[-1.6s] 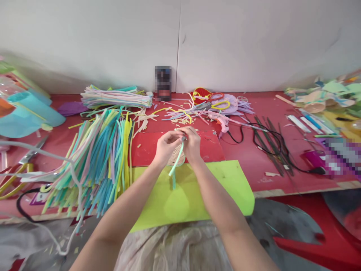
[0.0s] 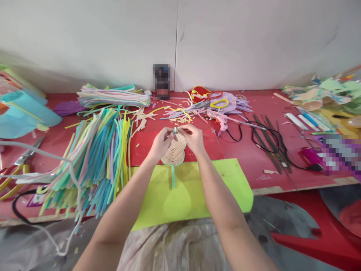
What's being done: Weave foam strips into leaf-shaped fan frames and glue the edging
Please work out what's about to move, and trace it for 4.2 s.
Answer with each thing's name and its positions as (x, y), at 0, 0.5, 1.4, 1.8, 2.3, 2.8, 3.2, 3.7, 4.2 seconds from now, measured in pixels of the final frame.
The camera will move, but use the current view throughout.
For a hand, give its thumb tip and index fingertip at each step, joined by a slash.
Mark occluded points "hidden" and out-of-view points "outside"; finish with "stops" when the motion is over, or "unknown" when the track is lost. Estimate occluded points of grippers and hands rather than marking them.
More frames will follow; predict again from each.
pale green foam strip: (175, 130) (175, 131) (175, 131) (174, 131) (173, 132) (172, 133) (175, 135) (175, 135) (163, 151)
left hand: (174, 134)/(175, 134) (172, 136)/(174, 134) (171, 134)/(173, 135) (173, 136)/(172, 137) (170, 133)/(171, 135) (170, 137)/(170, 138) (172, 137)/(171, 138) (172, 135)/(173, 134) (167, 131)/(165, 131)
right hand: (179, 129)/(178, 130) (177, 129)/(175, 131) (178, 130)/(176, 131) (176, 130)/(174, 131) (176, 131)/(174, 131) (175, 134)/(174, 135) (176, 134)/(173, 135) (176, 132)/(174, 136) (173, 133)/(172, 134)

